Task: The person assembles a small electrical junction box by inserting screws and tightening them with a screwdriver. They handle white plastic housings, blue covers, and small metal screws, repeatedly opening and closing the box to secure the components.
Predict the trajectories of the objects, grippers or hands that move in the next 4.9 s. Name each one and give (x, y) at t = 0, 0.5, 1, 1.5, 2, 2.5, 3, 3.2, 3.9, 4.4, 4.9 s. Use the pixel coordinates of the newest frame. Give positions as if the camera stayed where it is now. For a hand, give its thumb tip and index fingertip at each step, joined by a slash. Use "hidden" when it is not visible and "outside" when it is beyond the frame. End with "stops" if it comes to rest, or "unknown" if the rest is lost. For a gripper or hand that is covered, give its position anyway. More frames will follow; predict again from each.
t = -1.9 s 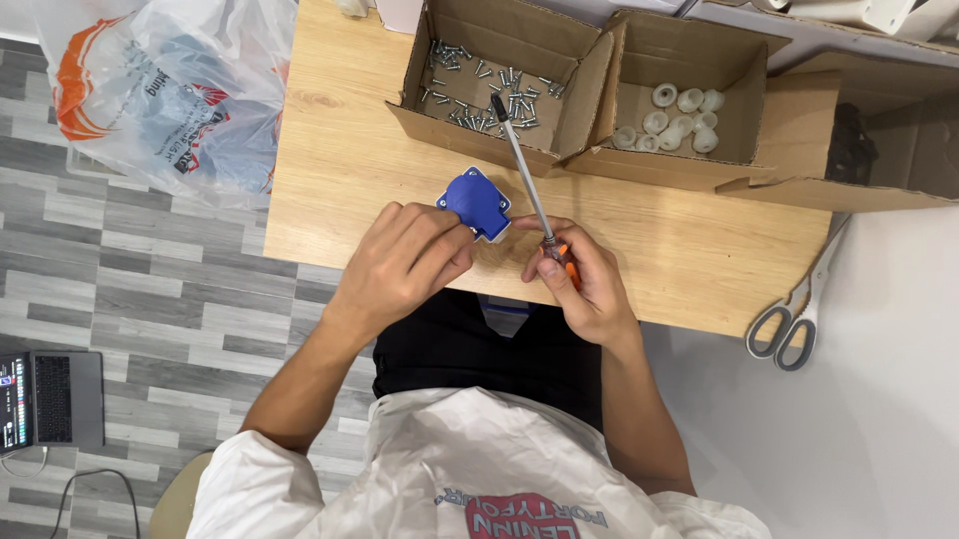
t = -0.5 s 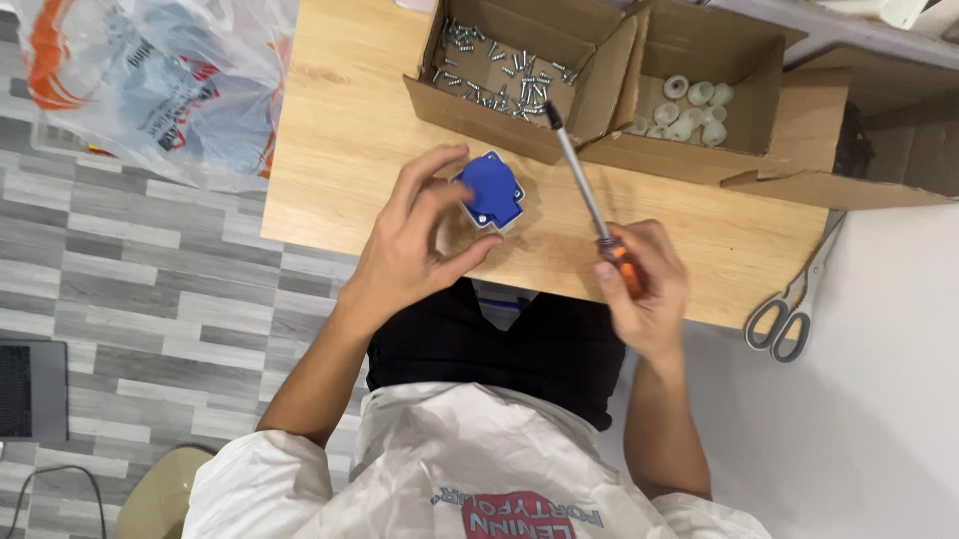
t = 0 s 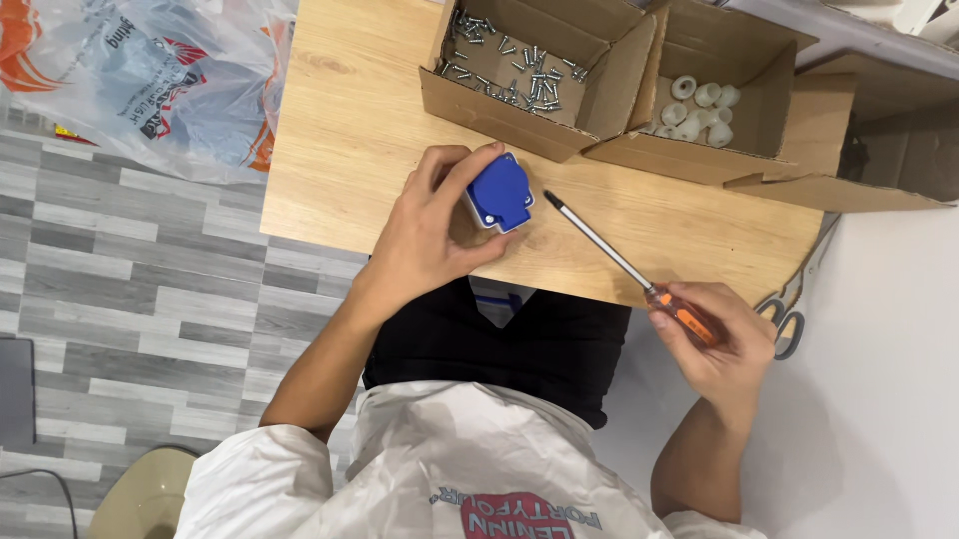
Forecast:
white junction box with blue cover: (498, 195) (451, 216) (448, 212) (449, 212) (451, 215) (458, 217) (462, 221) (461, 224) (459, 225) (455, 221) (449, 231)
orange-handled screwdriver: (632, 271) (605, 302) (584, 294) (582, 292) (588, 293) (593, 296) (594, 296) (586, 298) (578, 304) (575, 298) (558, 311)
left hand: (511, 236)/(495, 147) (445, 231)/(461, 180) (442, 202)/(457, 161) (449, 205)/(461, 161) (455, 207)/(467, 163) (470, 212)/(473, 169) (475, 215)/(478, 174) (475, 220)/(479, 176) (472, 216)/(478, 175) (469, 214)/(472, 174) (470, 225)/(473, 186)
right hand: (650, 311)/(673, 286) (624, 335)/(639, 311) (608, 328)/(620, 303) (607, 323)/(618, 300) (608, 323)/(621, 300) (621, 329)/(632, 313) (618, 324)/(627, 307) (621, 332)/(620, 304) (612, 334)/(613, 310) (594, 325)/(615, 309) (597, 338)/(575, 330)

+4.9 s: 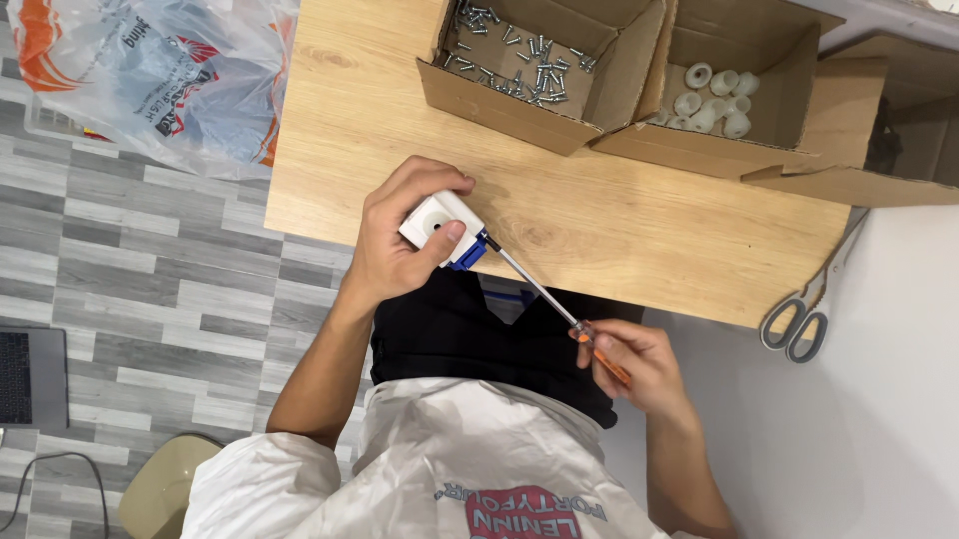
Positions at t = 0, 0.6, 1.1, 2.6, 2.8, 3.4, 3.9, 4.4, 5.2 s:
orange-handled screwdriver: (562, 311) (556, 314) (558, 309) (551, 315) (552, 317) (545, 328) (538, 336) (554, 312) (546, 311)
left hand: (466, 225)/(470, 185) (459, 223)/(468, 188) (456, 220)/(467, 184) (460, 222)/(465, 186) (462, 225)/(467, 191) (464, 238)/(472, 202) (462, 235)/(469, 202) (453, 221)/(460, 193) (447, 221)/(454, 193)
right hand: (602, 339)/(579, 331) (578, 347)/(577, 324) (574, 334)/(587, 313) (565, 348)/(571, 318) (567, 353)/(570, 323) (577, 355)/(546, 347) (566, 352)/(528, 368) (571, 340)/(583, 324) (564, 340)/(578, 325)

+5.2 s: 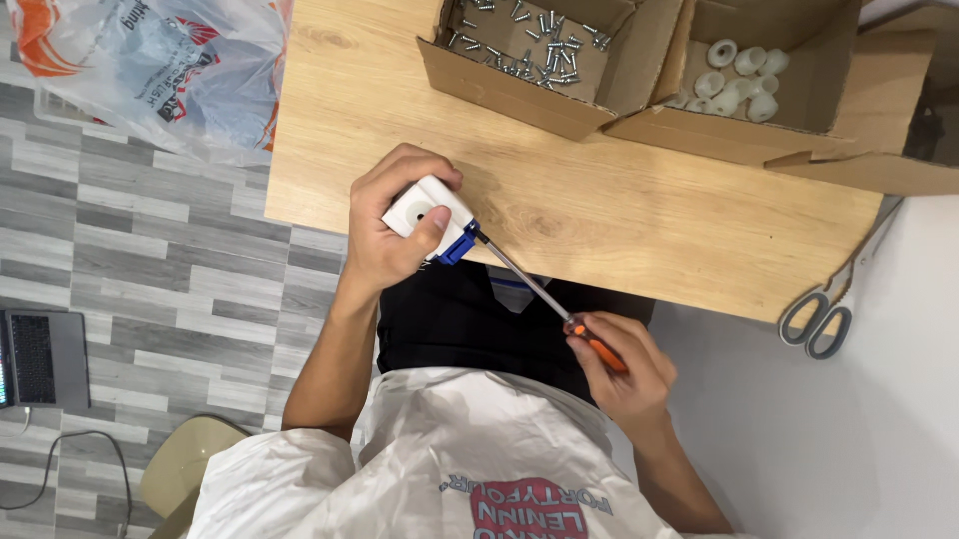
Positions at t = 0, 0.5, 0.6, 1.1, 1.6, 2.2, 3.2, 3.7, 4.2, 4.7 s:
white junction box with blue cover: (432, 220) (431, 223) (429, 223) (431, 226) (433, 219) (430, 227) (430, 227) (430, 238) (428, 201) (329, 94)
orange-handled screwdriver: (553, 304) (542, 316) (548, 305) (538, 325) (555, 299) (544, 310) (539, 313) (531, 340) (598, 292) (661, 190)
left hand: (449, 212)/(457, 182) (451, 214)/(459, 184) (451, 214)/(459, 184) (458, 222)/(463, 187) (453, 213)/(458, 180) (453, 221)/(463, 189) (455, 217)/(462, 187) (456, 235)/(466, 203) (423, 189)/(429, 152) (366, 134)/(285, 122)
right hand: (572, 335)/(586, 319) (544, 375)/(569, 320) (557, 341)/(572, 312) (570, 349)/(537, 342) (569, 326)/(582, 299) (550, 337)/(558, 308) (553, 337)/(552, 302) (555, 337)/(513, 386) (590, 340)/(582, 319) (645, 239)/(634, 225)

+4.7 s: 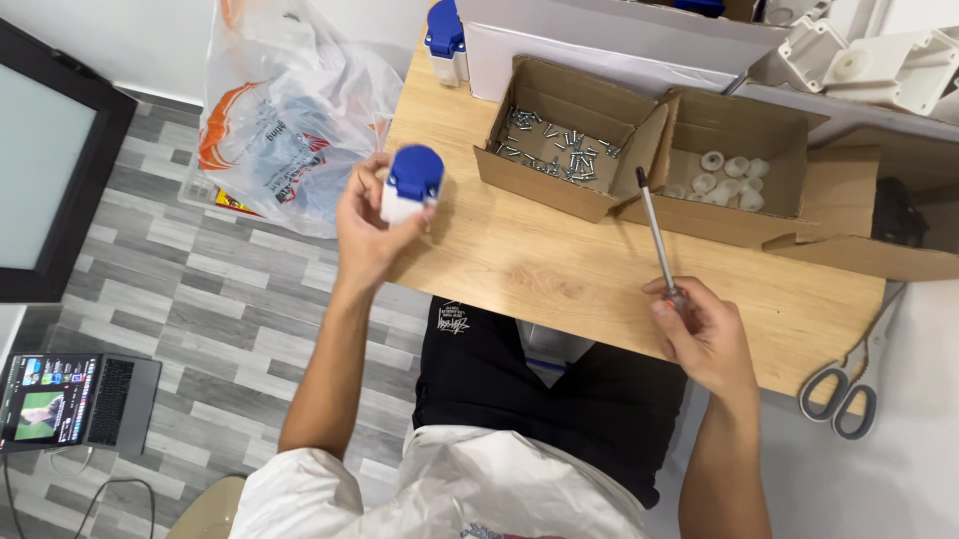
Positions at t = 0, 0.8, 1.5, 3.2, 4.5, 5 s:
white junction box with blue cover: (412, 184) (430, 97) (441, 97) stops
orange-handled screwdriver: (664, 264) (668, 260) (585, 286) (579, 263) stops
open white plastic housing: hidden hidden hidden outside (596, 254) (583, 246)
left hand: (433, 213)/(377, 203) (448, 123)/(398, 104) (539, 253)/(518, 220) (545, 262)/(551, 254) (567, 241)/(601, 209) (545, 236)/(582, 202)
right hand: (652, 304)/(643, 292) (654, 302)/(649, 291) (599, 294)/(598, 280) outside (729, 161)/(733, 130) (710, 197)/(715, 177)

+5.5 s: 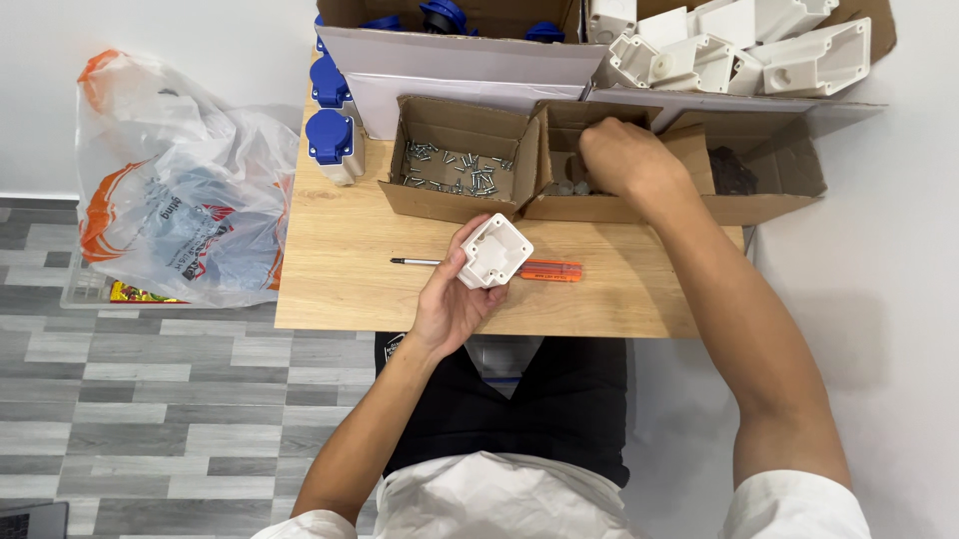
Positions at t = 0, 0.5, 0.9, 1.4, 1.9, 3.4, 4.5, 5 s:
open white plastic housing: (493, 252) (493, 251) (492, 249) (494, 249) (489, 262) (506, 274) (520, 286) (519, 287)
small white plastic cable plug: hidden hidden (594, 164) (608, 136) (566, 267) (546, 285) hidden hidden
left hand: (458, 247)/(485, 212) (457, 246)/(483, 213) (458, 245)/(486, 212) (465, 252)/(480, 231) (483, 276)/(477, 235) (518, 312)/(498, 240) (530, 329)/(518, 250) (528, 329)/(514, 249)
right hand: (609, 169)/(606, 169) (611, 178)/(609, 173) (599, 184)/(593, 160) (614, 159)/(598, 134) (556, 276)/(563, 254) (547, 291)/(551, 280) (550, 305)/(562, 293) (552, 303)/(560, 296)

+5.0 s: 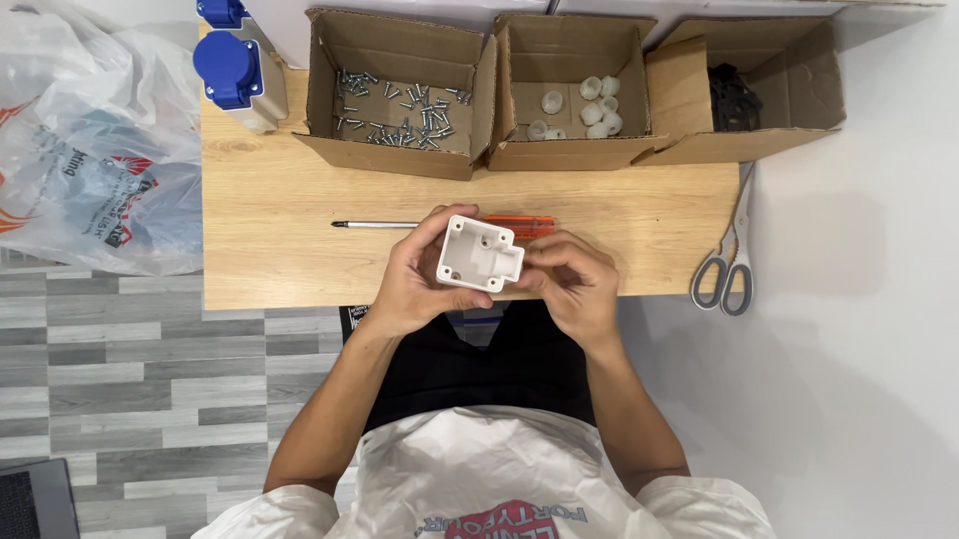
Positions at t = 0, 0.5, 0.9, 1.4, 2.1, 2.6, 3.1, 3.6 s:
open white plastic housing: (478, 255) (480, 257) (477, 247) (483, 249) (472, 245) (475, 249) (483, 277) (469, 276)
left hand: (489, 303)/(471, 209) (495, 308)/(478, 211) (489, 299)/(470, 201) (502, 302)/(481, 207) (488, 291)/(471, 203) (493, 298)/(474, 205) (504, 314)/(478, 242) (488, 307)/(455, 242)
right hand: (515, 273)/(525, 263) (517, 275)/(528, 261) (515, 274)/(525, 258) (519, 266)/(527, 255) (544, 280)/(517, 252) (516, 278)/(511, 264) (534, 244)/(538, 248) (508, 243)/(509, 214)

